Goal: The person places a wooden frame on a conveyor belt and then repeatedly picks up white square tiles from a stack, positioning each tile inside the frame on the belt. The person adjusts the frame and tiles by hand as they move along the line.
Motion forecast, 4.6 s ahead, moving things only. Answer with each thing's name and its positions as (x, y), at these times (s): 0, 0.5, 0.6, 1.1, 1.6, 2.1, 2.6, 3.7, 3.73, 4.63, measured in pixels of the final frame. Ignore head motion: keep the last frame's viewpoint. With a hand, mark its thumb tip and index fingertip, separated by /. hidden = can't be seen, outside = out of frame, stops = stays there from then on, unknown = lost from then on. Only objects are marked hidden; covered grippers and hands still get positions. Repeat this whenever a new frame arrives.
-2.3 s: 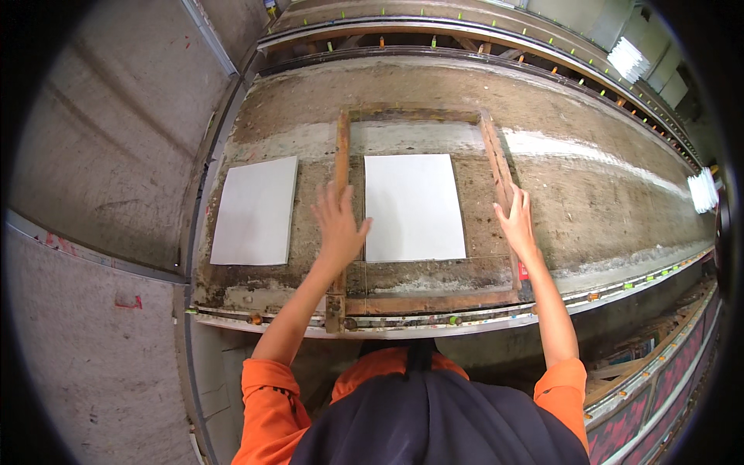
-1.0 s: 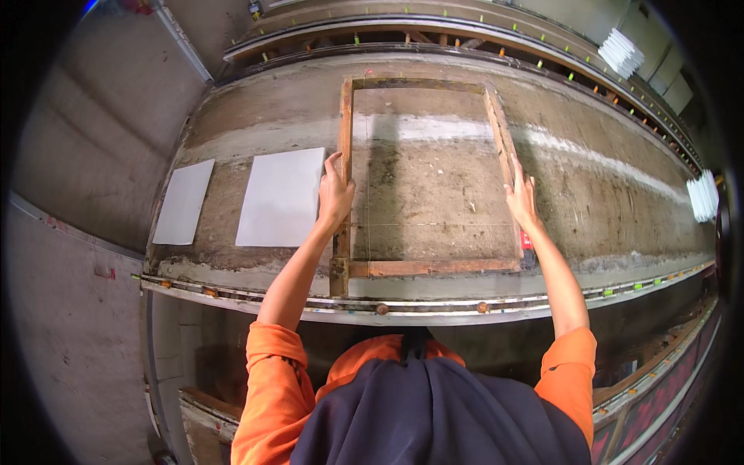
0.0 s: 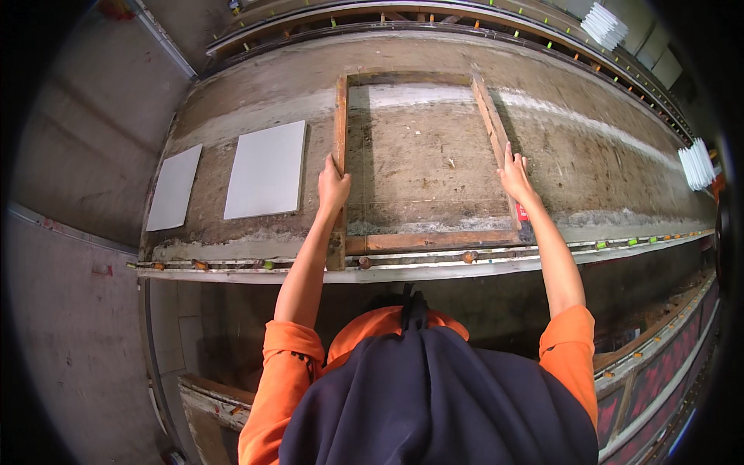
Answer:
wooden frame: (424, 159) (424, 160) (422, 159) (430, 162) (430, 152) (428, 159) (554, 142) stops
left hand: (348, 175)/(328, 154) (347, 182)/(328, 156) (354, 183)/(334, 157) (362, 182)/(340, 154) (358, 185)/(339, 153) (345, 188)/(334, 154) (446, 172)/(440, 136) (632, 285)/(638, 283) (634, 285)/(640, 282) (665, 269)/(669, 267)
right hand: (499, 171)/(509, 141) (500, 177)/(509, 147) (505, 180)/(513, 150) (512, 183)/(520, 150) (508, 182)/(518, 148) (505, 184)/(510, 151) (525, 185)/(536, 165) (631, 311)/(634, 310) (634, 310)/(636, 309) (667, 293)/(667, 292)

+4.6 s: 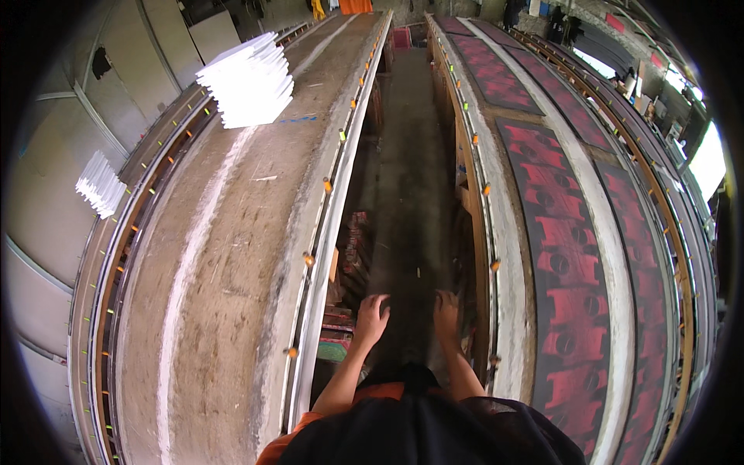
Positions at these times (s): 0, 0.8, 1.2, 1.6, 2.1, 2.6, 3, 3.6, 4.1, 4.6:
white square tile: (236, 53) (236, 53) (236, 53) (236, 53) (237, 53) (252, 38) (247, 54) (387, 225) (373, 426) outside
left hand: (387, 309)/(385, 296) (390, 110)/(389, 101) (322, 84)/(317, 82) (261, 62)/(249, 64) (251, 55)/(231, 62) (261, 38)/(259, 35) (291, 51)/(275, 52) (454, 190)/(469, 226) (445, 400)/(444, 424) outside
right hand: (439, 298)/(438, 293) (427, 115)/(422, 110) (376, 64)/(368, 60) (300, 33)/(293, 30) (264, 36)/(260, 31) (277, 19)/(271, 20) (276, 48)/(265, 42) (351, 184)/(318, 217) (334, 392)/(316, 412) outside

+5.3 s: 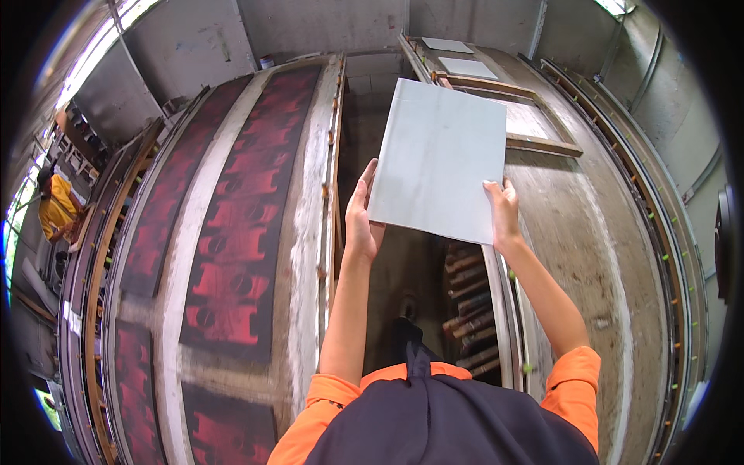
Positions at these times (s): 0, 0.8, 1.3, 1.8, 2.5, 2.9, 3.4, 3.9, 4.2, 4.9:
white square tile: (439, 160) (491, 96) (508, 98) (515, 105) (503, 111) (501, 113) (501, 115) stops
left hand: (359, 180)/(375, 163) (454, 88)/(458, 87) (478, 88)/(484, 83) (486, 93)/(497, 90) (484, 101)/(496, 97) (483, 104)/(496, 99) stops
right hand: (484, 182)/(485, 174) (509, 125)/(515, 129) (515, 125)/(532, 140) (520, 127)/(539, 143) (508, 130)/(527, 142) (507, 132)/(525, 144) (506, 134)/(525, 146) (506, 139)/(526, 149) stops

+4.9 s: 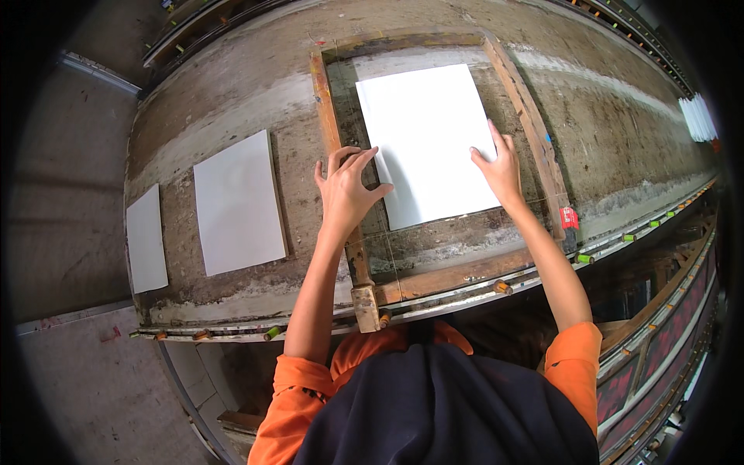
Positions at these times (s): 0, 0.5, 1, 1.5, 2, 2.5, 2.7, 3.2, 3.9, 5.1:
left hand: (387, 190)/(374, 153) (382, 183)/(372, 156) (380, 183)/(370, 162) (376, 181)/(368, 164) (367, 176)/(358, 166) (374, 182)/(362, 169) (377, 183)/(362, 168) (376, 183)/(364, 176) (411, 116)/(387, 85) (391, 78)/(350, 60)
right hand: (471, 152)/(490, 125) (466, 154)/(485, 127) (465, 153)/(485, 125) (465, 154)/(483, 126) (464, 154)/(482, 127) (460, 158)/(479, 131) (460, 159)/(480, 132) (460, 159)/(480, 132) (428, 116)/(431, 86) (431, 70)/(440, 50)

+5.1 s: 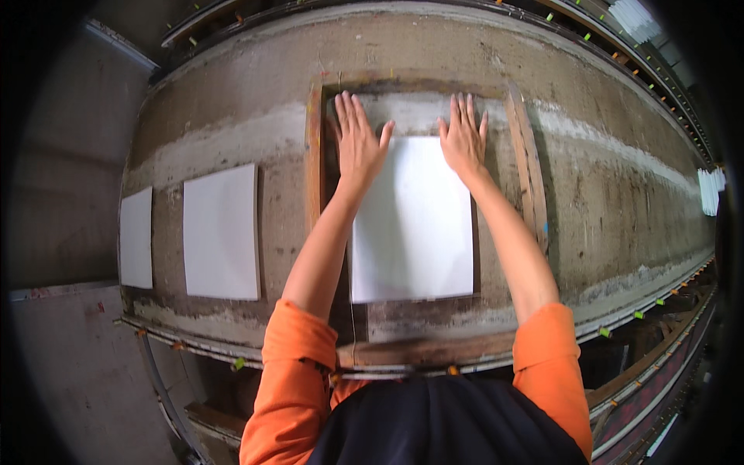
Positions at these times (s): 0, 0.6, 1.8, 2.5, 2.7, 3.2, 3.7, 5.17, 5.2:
wooden frame: (424, 212) (424, 212) (424, 212) (424, 212) (424, 212) (443, 173) (570, 186) (575, 215) (577, 219)
left hand: (394, 123)/(354, 95) (418, 252)/(398, 213) (415, 161)/(370, 124) (406, 257)/(386, 214) (346, 236)/(320, 199) (314, 195)/(276, 152) (491, 192)/(472, 148) (535, 235)/(521, 204) (550, 239)/(536, 206)
right hand: (441, 117)/(456, 95) (424, 236)/(439, 201) (433, 146)/(449, 113) (437, 252)/(442, 214) (517, 219)/(540, 186) (554, 169)/(584, 130) (612, 193)/(635, 174) (617, 229)/(625, 204) (619, 233)/(627, 208)

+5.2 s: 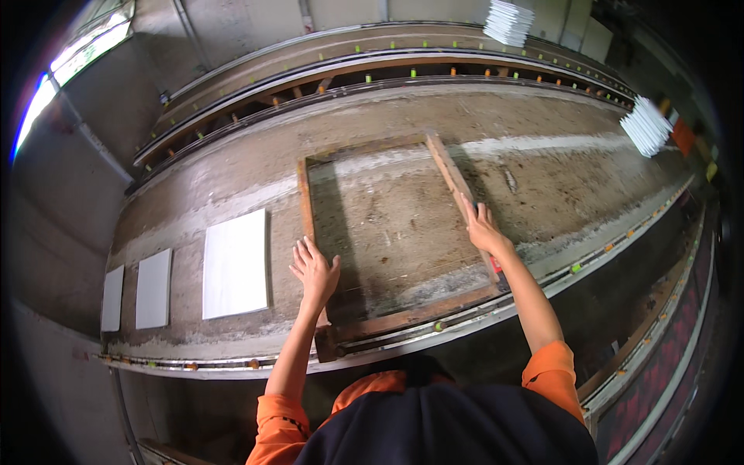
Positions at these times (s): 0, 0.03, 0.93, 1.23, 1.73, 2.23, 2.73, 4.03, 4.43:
wooden frame: (393, 232) (394, 235) (476, 179) stops
left hand: (336, 260)/(309, 238) (345, 257)/(318, 234) (597, 302)/(601, 297) (641, 276)/(645, 270) (649, 260)/(652, 255) (672, 236)/(674, 233) (674, 187)/(675, 182) (672, 129)/(669, 125) (681, 143)/(676, 138)
right hand: (472, 227)/(466, 198) (473, 229)/(469, 200) (600, 327)/(603, 324) (643, 298)/(647, 294) (658, 282)/(659, 281) (673, 255)/(674, 254) (686, 199)/(685, 195) (673, 128)/(673, 126) (677, 139)/(680, 139)

